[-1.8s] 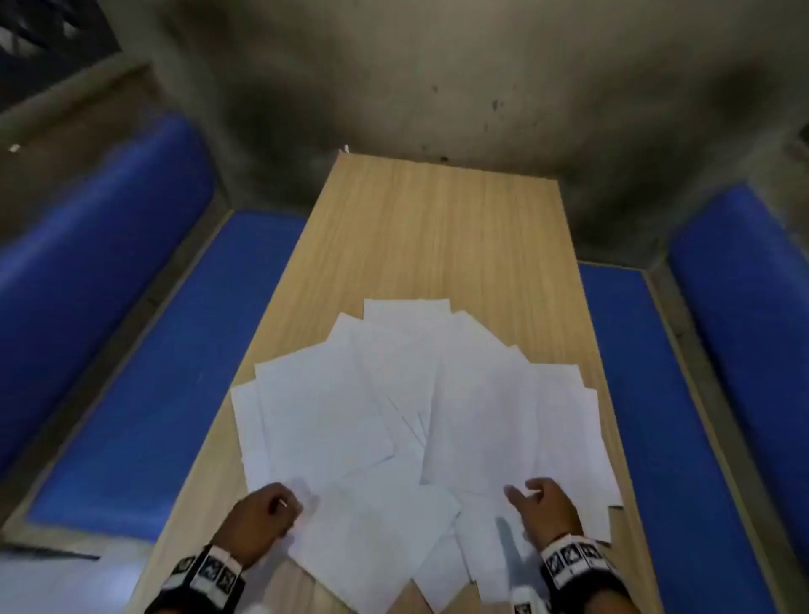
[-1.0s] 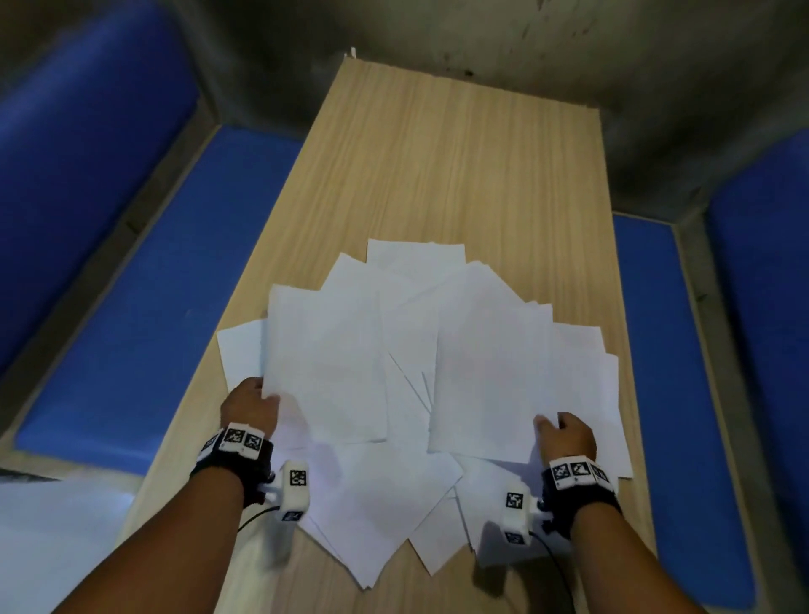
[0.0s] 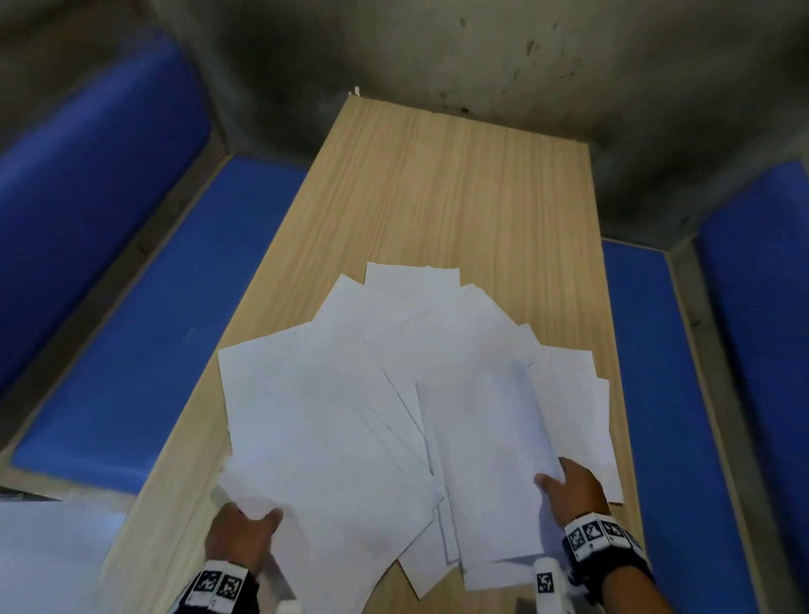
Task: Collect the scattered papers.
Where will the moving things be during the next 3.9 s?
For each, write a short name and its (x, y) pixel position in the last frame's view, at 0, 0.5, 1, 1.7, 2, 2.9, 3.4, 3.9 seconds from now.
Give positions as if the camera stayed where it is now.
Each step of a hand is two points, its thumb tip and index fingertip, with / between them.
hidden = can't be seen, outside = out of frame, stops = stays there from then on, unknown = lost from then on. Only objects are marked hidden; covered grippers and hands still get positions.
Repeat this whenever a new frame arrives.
stack of white paper sheets: (329, 494) (300, 505) (250, 487) (306, 352) (366, 286) (363, 382) (390, 420) (370, 407)
white paper sheets: (490, 462) (464, 372) (460, 347) (495, 449) (503, 446) (497, 441) (426, 414) hidden
left hand: (282, 506)/(241, 518) (229, 527)/(219, 509) (208, 518)/(184, 483) (278, 316)/(285, 308) (303, 263)/(314, 236) (317, 344)/(322, 331) (349, 415)/(355, 390) (345, 437)/(325, 415)
right hand: (540, 479)/(544, 478) (490, 390)/(501, 403) (479, 371)/(482, 392) (526, 483)/(538, 479) (531, 481)/(544, 484) (527, 485)/(520, 469) (469, 436)/(476, 422) (424, 435)/(433, 407)

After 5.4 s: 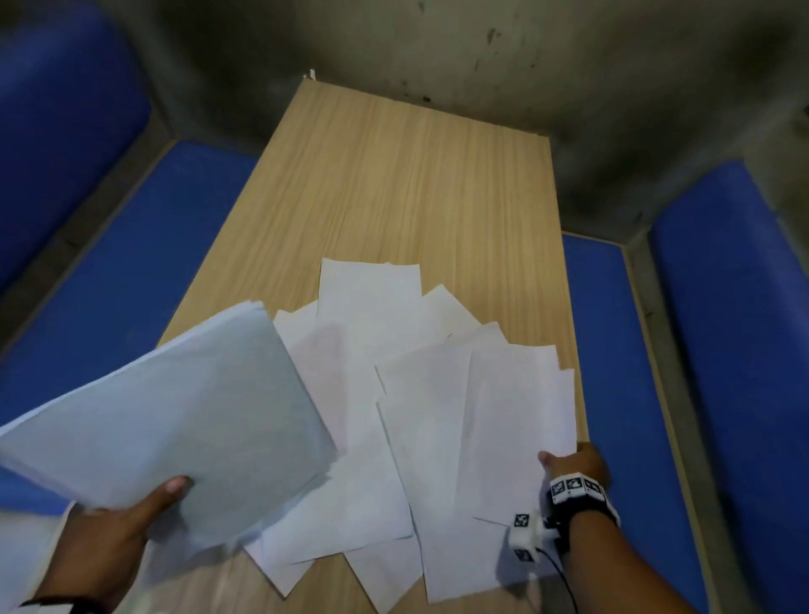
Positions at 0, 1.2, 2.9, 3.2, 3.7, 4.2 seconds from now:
stack of white paper sheets: (190, 430) (197, 430) (191, 437) (211, 423) (210, 411) (384, 470)
white paper sheets: (516, 437) (543, 361) (465, 477) (473, 482) (478, 499) (400, 499)
left hand: (173, 484)/(160, 478) (217, 476)/(194, 468) (196, 477)/(166, 445) (221, 467)/(202, 446) (225, 424)/(214, 435) (343, 493)/(346, 452)
right hand: (538, 452)/(571, 454) (579, 423)/(577, 409) (499, 505)/(528, 493) (502, 520)/(537, 501) (540, 532)/(528, 514) (447, 524)/(455, 467)

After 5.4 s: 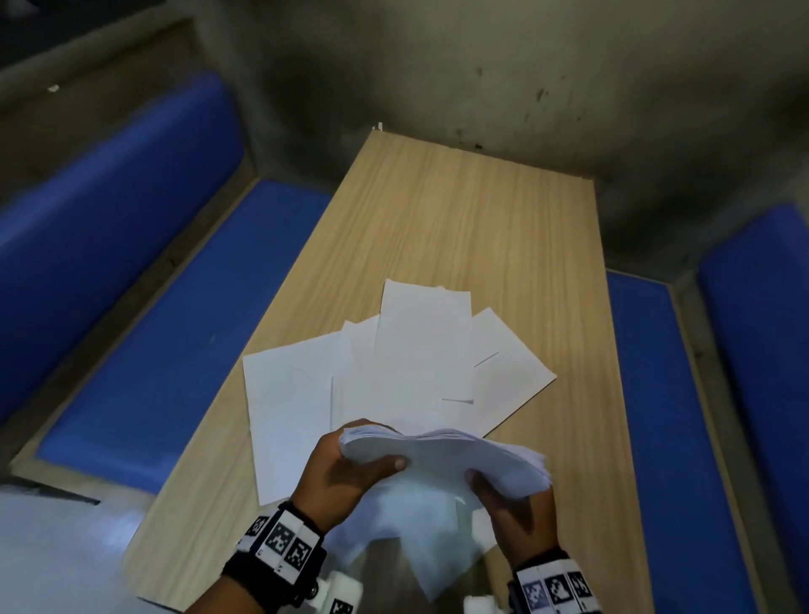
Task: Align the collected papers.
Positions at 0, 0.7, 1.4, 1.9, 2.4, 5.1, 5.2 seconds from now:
stack of white paper sheets: (440, 462) (408, 458) (226, 415) (223, 414) (230, 417) (403, 482) (411, 484)
white paper sheets: (425, 348) (425, 348) (402, 363) (417, 348) (439, 338) (424, 464) (429, 474)
left hand: (402, 462)/(397, 444) (362, 473)/(353, 454) (225, 447)/(201, 436) (221, 445)/(209, 453) (229, 447)/(212, 440) (392, 498)/(375, 481) (342, 439)/(372, 456)
right hand: (463, 472)/(478, 455) (428, 480)/(449, 457) (421, 424)/(429, 428) (450, 374)/(470, 382) (459, 358)/(479, 380) (456, 496)/(469, 453) (451, 494)/(472, 456)

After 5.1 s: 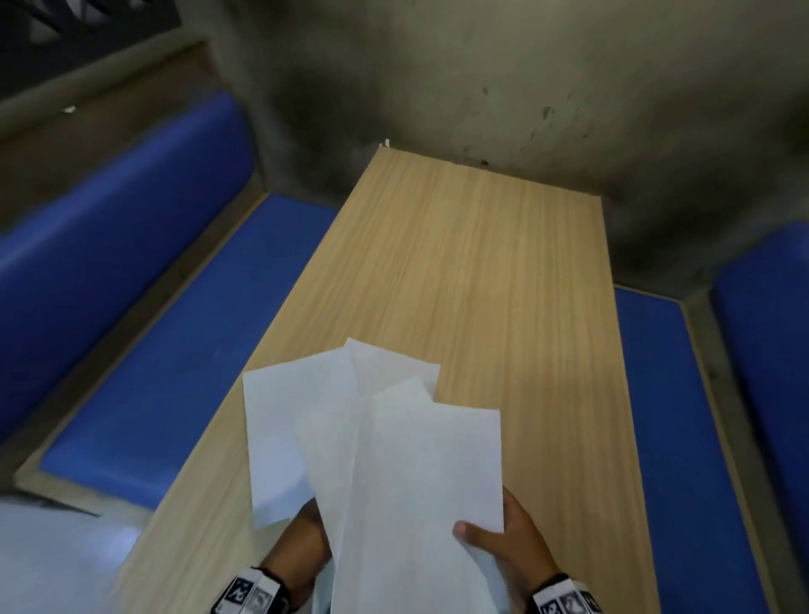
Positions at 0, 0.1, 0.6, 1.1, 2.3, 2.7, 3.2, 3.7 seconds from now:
stack of white paper sheets: (398, 513) (407, 515) (414, 453) (456, 483) (434, 467) (429, 482) (387, 433) (137, 419)
white paper sheets: (436, 559) (436, 559) (436, 559) (436, 559) (436, 559) (436, 559) (436, 559) (480, 487)
left hand: (386, 531)/(369, 510) (336, 466)/(367, 483) (389, 493)/(367, 448) (391, 506)/(376, 454) (394, 483)/(388, 464) (381, 512)/(382, 478) (334, 461)/(327, 452) (142, 467)/(135, 470)
right hand: (453, 531)/(468, 482) (448, 528)/(472, 485) (454, 517)/(475, 460) (468, 526)/(496, 474) (468, 479)/(482, 449) (460, 518)/(464, 484) (433, 494)/(452, 460) (488, 495)/(502, 494)

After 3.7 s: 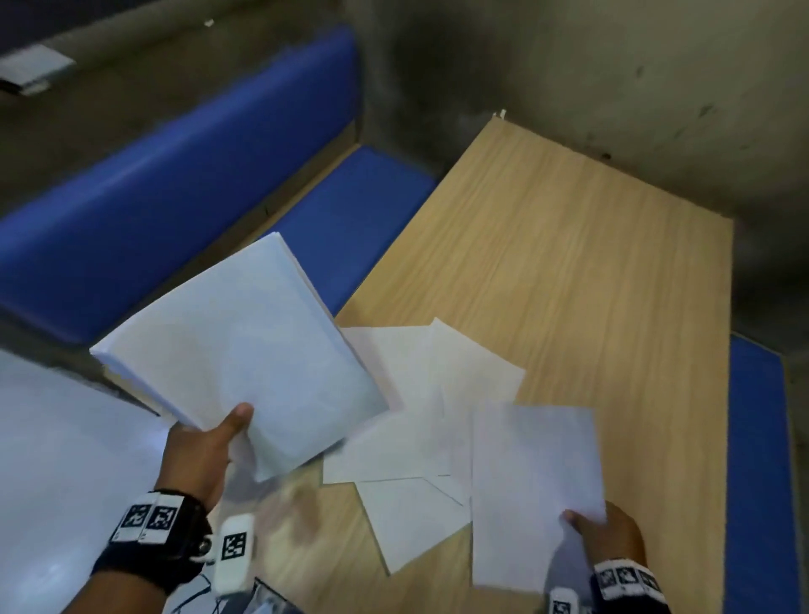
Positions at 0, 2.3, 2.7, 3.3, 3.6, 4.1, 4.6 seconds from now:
stack of white paper sheets: (247, 354) (213, 390) (215, 368) (511, 517) (549, 535) (567, 546) (573, 573)
white paper sheets: (536, 496) (410, 466) (419, 533) (507, 526) hidden hidden hidden
left hand: (248, 403)/(237, 402) (214, 433)/(193, 469) (235, 402)/(218, 463) (454, 478)/(459, 453) (503, 520)/(489, 499) (525, 525)/(508, 470) (527, 477)/(516, 483)
right hand: (563, 516)/(577, 518) (453, 474)/(473, 462) (502, 540)/(500, 542) (577, 592)/(572, 532) (567, 584)/(622, 552) (585, 575)/(638, 542) (679, 563)/(660, 575)

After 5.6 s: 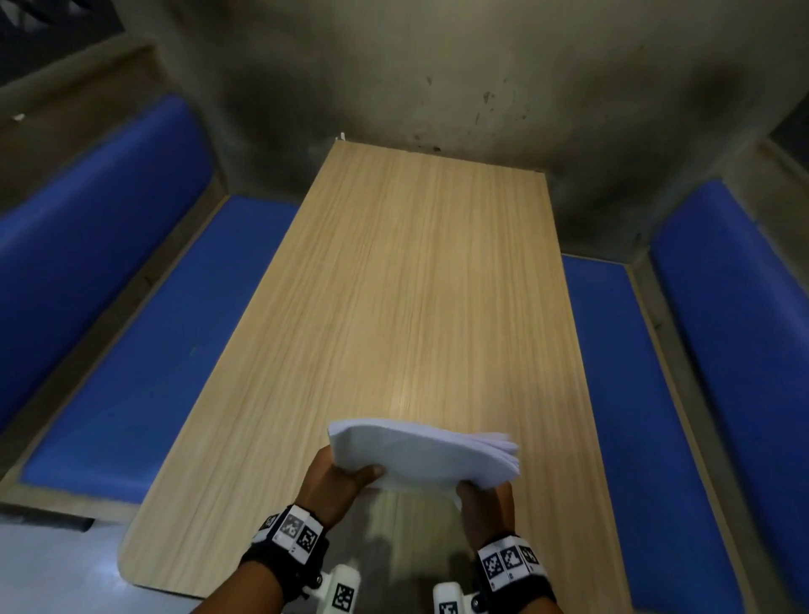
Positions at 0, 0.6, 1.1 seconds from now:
stack of white paper sheets: (423, 456) (412, 440) (412, 452)
left hand: (385, 471)/(374, 451) (382, 464)/(374, 446) (354, 455)/(357, 436)
right hand: (459, 483)/(468, 477) (451, 479)/(460, 455) (454, 481)/(471, 458)

